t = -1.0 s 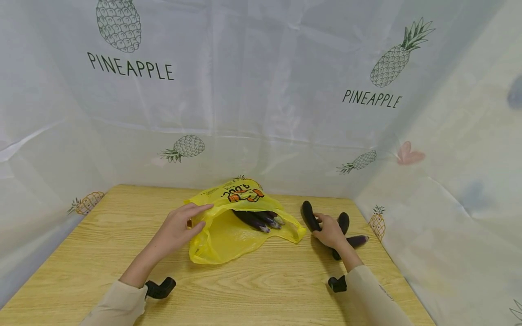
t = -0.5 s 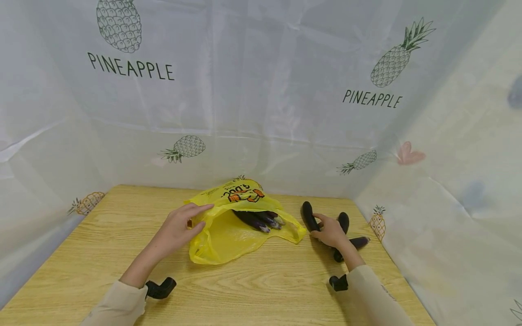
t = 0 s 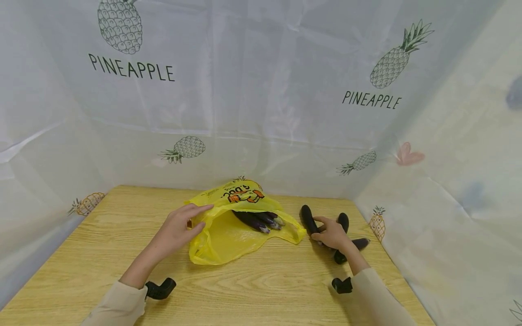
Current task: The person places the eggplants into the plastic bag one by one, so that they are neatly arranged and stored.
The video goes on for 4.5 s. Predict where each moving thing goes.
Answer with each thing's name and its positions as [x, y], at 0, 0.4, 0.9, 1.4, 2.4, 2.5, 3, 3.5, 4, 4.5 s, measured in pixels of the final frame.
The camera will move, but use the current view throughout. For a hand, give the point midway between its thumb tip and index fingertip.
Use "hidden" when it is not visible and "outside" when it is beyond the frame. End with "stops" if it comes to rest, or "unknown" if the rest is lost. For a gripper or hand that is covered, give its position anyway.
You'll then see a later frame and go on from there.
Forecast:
dark purple eggplant: [310, 223] [310, 219] [301, 220] [285, 229] [261, 233] [261, 233] [259, 233] [258, 231] [254, 230] [249, 228]
right hand: [315, 229] [317, 227] [308, 229] [294, 239] [268, 245] [267, 244] [265, 243] [263, 241] [260, 238] [254, 236]

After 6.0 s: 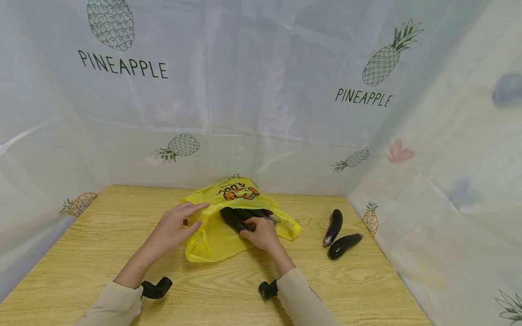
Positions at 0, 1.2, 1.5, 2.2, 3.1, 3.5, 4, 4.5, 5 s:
dark purple eggplant: [334, 227] [334, 227] [334, 227] [334, 227] [331, 225] [322, 224] [314, 223] [311, 223] [308, 225]
right hand: [242, 230] [247, 232] [264, 229] [325, 221] [329, 228] [324, 229] [321, 230] [317, 231] [316, 232]

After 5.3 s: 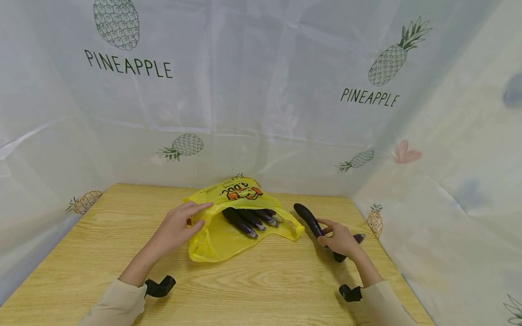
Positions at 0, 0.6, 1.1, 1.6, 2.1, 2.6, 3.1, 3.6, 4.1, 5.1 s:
dark purple eggplant: [312, 223] [302, 218] [282, 225] [266, 231] [251, 229] [239, 225] [232, 226] [228, 227] stops
right hand: [320, 231] [310, 227] [292, 236] [274, 241] [256, 237] [243, 232] [237, 232] [232, 234] stops

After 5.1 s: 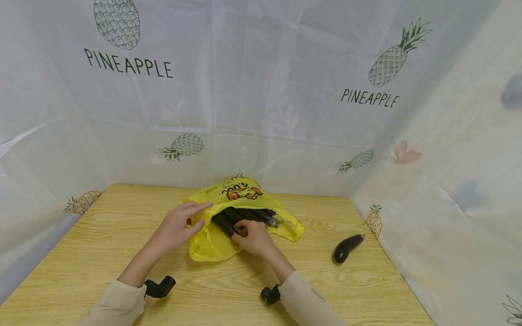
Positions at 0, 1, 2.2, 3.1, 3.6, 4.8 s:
dark purple eggplant: [347, 246] [347, 246] [349, 248] [340, 246] [334, 242] [314, 233]
right hand: [233, 235] [317, 226] [356, 242] [353, 250] [349, 250] [325, 244]

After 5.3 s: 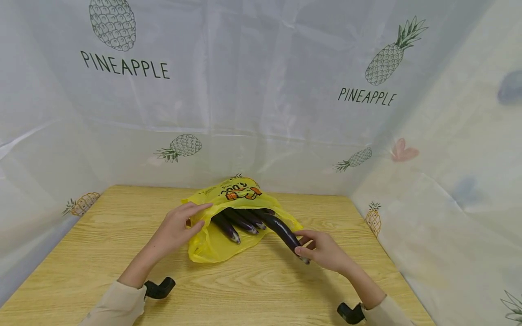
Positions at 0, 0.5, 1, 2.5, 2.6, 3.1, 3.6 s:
dark purple eggplant: [284, 232] [264, 233] [245, 229] [226, 231] [224, 231] [218, 234] [216, 235]
right hand: [296, 245] [272, 242] [249, 237] [226, 235] [225, 235] [218, 238] [218, 242]

